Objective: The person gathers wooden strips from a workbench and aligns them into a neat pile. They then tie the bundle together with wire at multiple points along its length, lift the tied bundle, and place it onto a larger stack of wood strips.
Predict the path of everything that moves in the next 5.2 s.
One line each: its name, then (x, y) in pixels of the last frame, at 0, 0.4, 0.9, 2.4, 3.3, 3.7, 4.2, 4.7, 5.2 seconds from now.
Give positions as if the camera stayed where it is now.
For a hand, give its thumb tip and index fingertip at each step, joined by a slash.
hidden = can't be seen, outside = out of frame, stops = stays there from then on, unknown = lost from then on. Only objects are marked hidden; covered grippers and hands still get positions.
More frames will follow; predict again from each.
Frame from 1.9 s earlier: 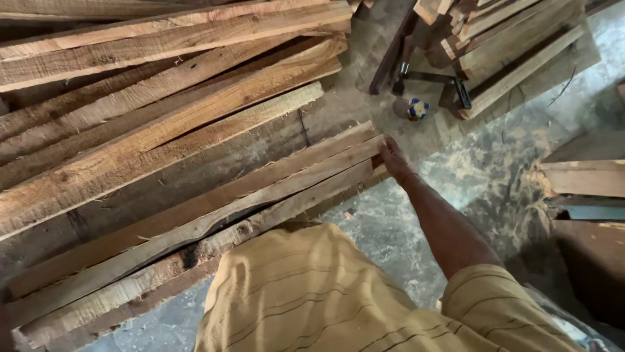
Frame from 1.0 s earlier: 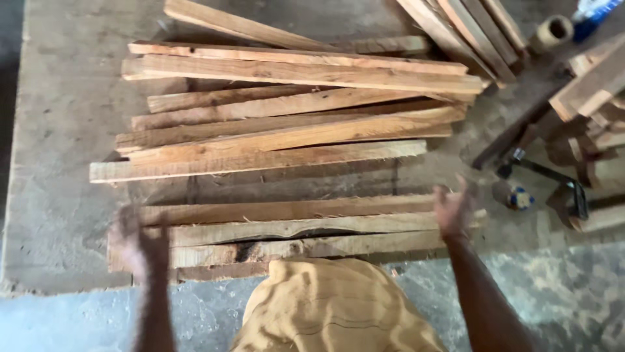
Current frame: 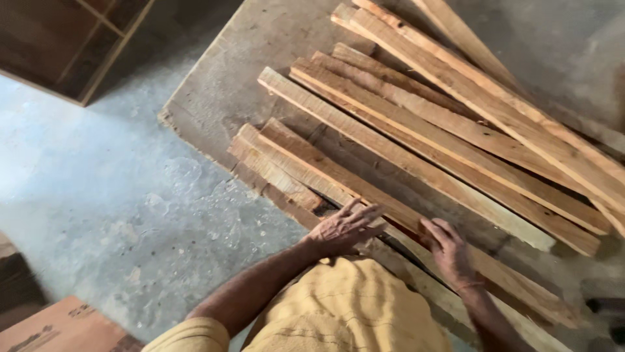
wooden strip with whitish ends: (402, 159) (402, 159) (406, 159) (348, 242) (375, 238) (367, 248) stops
orange-brown wooden strip: (444, 145) (444, 145) (444, 145) (444, 145) (438, 147) (408, 201) (371, 225) (372, 228) (378, 232)
tan wooden strip: (439, 161) (439, 161) (439, 161) (439, 161) (439, 161) (439, 161) (439, 161) (439, 161) (421, 173)
left hand: (363, 253)/(389, 221) (361, 257)/(391, 213) (358, 257)/(390, 211) (313, 222)/(330, 196) (368, 256)/(383, 237) (358, 260)/(381, 229) (338, 243)/(366, 208) (339, 247)/(367, 210) (342, 248)/(370, 210)
right hand: (430, 237)/(422, 217) (428, 240)/(420, 222) (429, 194)/(443, 169) (397, 285)/(404, 262) (439, 171)/(458, 151) (414, 219)/(429, 199) (404, 255)/(412, 235) (393, 272)/(414, 239) (424, 190)/(416, 169)

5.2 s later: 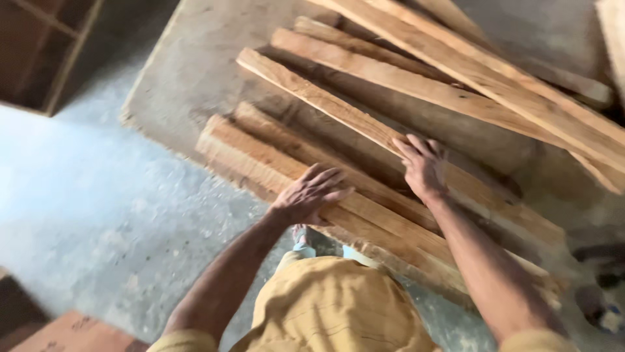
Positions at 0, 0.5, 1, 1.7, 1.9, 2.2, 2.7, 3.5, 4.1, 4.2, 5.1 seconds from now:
tan wooden strip: (395, 142) (393, 196) (386, 193) (376, 190) (381, 189) (374, 186) stops
reddish rough wooden strip: (439, 95) (439, 95) (439, 95) (439, 95) (439, 95) (439, 95) (453, 90) (338, 190) (332, 211) stops
left hand: (329, 227)/(352, 186) (333, 232)/(355, 188) (362, 222)/(377, 174) (361, 224)/(372, 176) (361, 223)/(372, 174) (365, 218)/(372, 170) (364, 202)/(372, 168) (311, 211)/(307, 201) (295, 197)/(290, 197) (298, 203)/(289, 199) (241, 179)/(238, 174)
right hand: (404, 160)/(394, 140) (424, 218)/(406, 204) (384, 240)/(400, 190) (469, 231)/(475, 224) (466, 236)/(476, 226) (468, 182)/(479, 166) (447, 95)/(447, 72) (387, 226)/(388, 197) (374, 245)/(373, 218) (374, 248)/(375, 222) (310, 205)/(295, 171)

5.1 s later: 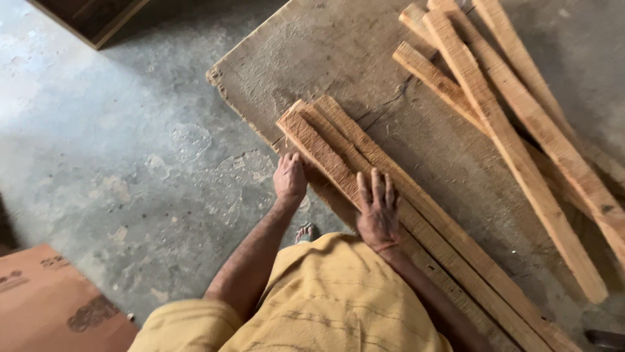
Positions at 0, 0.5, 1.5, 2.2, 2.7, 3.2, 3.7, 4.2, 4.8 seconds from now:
orange-brown wooden strip: (415, 225) (415, 225) (415, 225) (415, 225) (426, 217) (419, 223) (407, 200) stops
tan wooden strip: (435, 213) (435, 213) (435, 213) (435, 213) (457, 219) (444, 219) (461, 194) stops
reddish rough wooden strip: (386, 227) (388, 224) (394, 232) (414, 221) (412, 230) (398, 235) (383, 226) (383, 226) (366, 197)
thin dark wire: (379, 110) (379, 110) (375, 100) (316, 153) (315, 161) (309, 178) (304, 179) (300, 178) (299, 181)
left hand: (300, 167)/(298, 162) (308, 162)/(308, 161) (296, 157)/(294, 159) (304, 161)/(301, 160) (304, 179)/(303, 179) (306, 190)/(302, 189) (294, 202)/(292, 203) (298, 200)/(289, 186) (285, 126)/(301, 137)
right hand: (360, 212)/(362, 176) (368, 203)/(365, 170) (355, 209)/(366, 169) (363, 184)/(395, 149) (383, 173)/(413, 150) (376, 186)/(402, 159) (435, 114)/(463, 88) (464, 149)/(490, 129) (306, 88)/(322, 81)

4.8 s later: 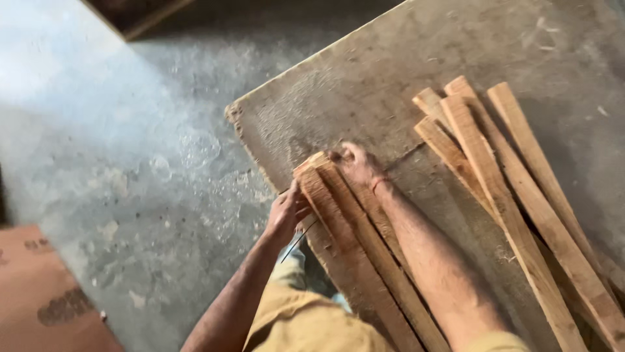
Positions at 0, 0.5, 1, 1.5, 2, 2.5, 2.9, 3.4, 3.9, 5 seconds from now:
brown wooden strip: hidden hidden hidden (413, 254) (441, 280) (432, 288) (435, 298) (429, 308) (421, 290) hidden
tan wooden strip: (395, 244) (395, 244) (395, 244) (395, 244) (395, 244) (395, 244) (395, 244) (395, 244) (462, 283) (423, 288)
reddish rough wooden strip: (363, 274) (367, 269) (379, 284) (376, 284) (372, 286) (379, 293) (390, 298) stops
thin dark wire: (297, 242) (297, 242) (311, 218) (299, 239) stops
left hand: (293, 181)/(307, 192) (310, 210)/(313, 189) (314, 222)/(315, 216) (309, 197)/(304, 189) (319, 207)/(304, 193) (320, 163)/(306, 146) (346, 170)/(353, 164) (348, 171)/(352, 161) (348, 159)/(346, 143) (353, 163)/(349, 153)
right hand: (322, 152)/(339, 140) (298, 178)/(308, 149) (303, 172)/(313, 142) (354, 142)/(366, 128) (409, 249)/(421, 235) (395, 236)/(396, 224) (450, 329)/(445, 301) (446, 319)/(446, 310) (434, 272)/(438, 252) (434, 223)/(454, 208)

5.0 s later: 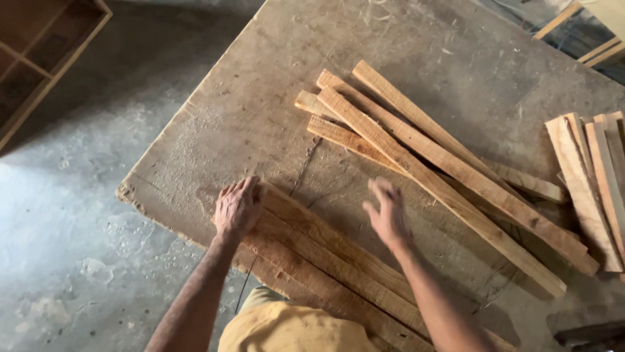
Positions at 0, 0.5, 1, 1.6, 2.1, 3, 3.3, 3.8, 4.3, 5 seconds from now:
long light wooden strip: (439, 191) (434, 185) (420, 203) (367, 275) (363, 279) (365, 287) stops
orange wooden strip with dark knots: (457, 171) (457, 171) (457, 171) (457, 171) (457, 171) (410, 200) (378, 253) (385, 273) (394, 276) (394, 276)
golden wooden strip: (469, 159) (469, 159) (469, 159) (469, 159) (469, 159) (469, 159) (469, 159) (469, 159) (482, 172) (396, 258)
left hand: (263, 188)/(256, 180) (261, 187)/(256, 178) (250, 182)/(248, 173) (244, 219)/(217, 199) (250, 224)/(226, 203) (337, 241)/(321, 211) (339, 245)/(326, 213) (355, 258)/(347, 231) (353, 254)/(350, 231) (359, 265)/(355, 250)
right hand: (361, 203)/(370, 183) (367, 159)/(385, 132) (413, 217)/(424, 194) (385, 303)/(376, 281) (383, 309)/(373, 288) (440, 238)/(451, 223) (427, 293)/(433, 269) (440, 297)/(440, 292) (478, 186)/(488, 175) (440, 295)/(449, 274)

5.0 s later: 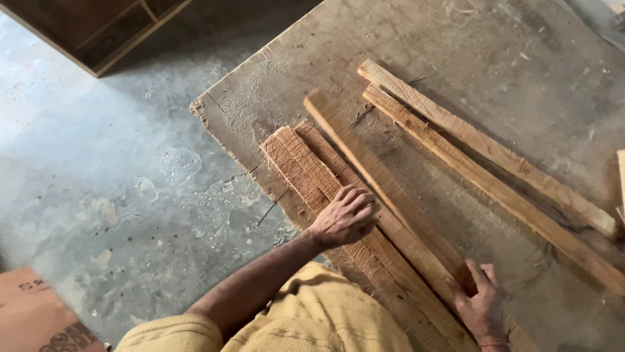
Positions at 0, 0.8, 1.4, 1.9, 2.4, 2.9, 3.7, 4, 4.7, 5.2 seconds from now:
golden wooden strip: (415, 223) (425, 254) (403, 243) (403, 243) (403, 243) (403, 243) (403, 243) (403, 243) hidden hidden
rough brown wooden strip: (498, 191) (498, 191) (477, 186) (383, 225) (393, 258) (381, 247) (381, 247) (381, 247) (382, 256) (370, 247)
pale pinkish wooden strip: (486, 147) (486, 147) (486, 147) (486, 147) (486, 147) (486, 147) (477, 155) (412, 215) (400, 244) (392, 240)
left hand: (378, 219)/(378, 204) (368, 208)/(374, 191) (372, 201)/(372, 193) (361, 240)/(364, 227) (358, 246)/(385, 212) (356, 246)/(389, 205) (358, 246)/(392, 205) (357, 248)/(375, 220) (324, 223)/(322, 239) (319, 218)/(318, 236)
right hand: (450, 279)/(464, 264) (431, 289)/(445, 273) (479, 200)/(497, 183) (418, 287)/(436, 260) (411, 304)/(430, 287) (485, 236)/(511, 221) (499, 189)/(512, 178) (461, 290)/(477, 274) (414, 340)/(427, 324) (414, 347)/(427, 335)

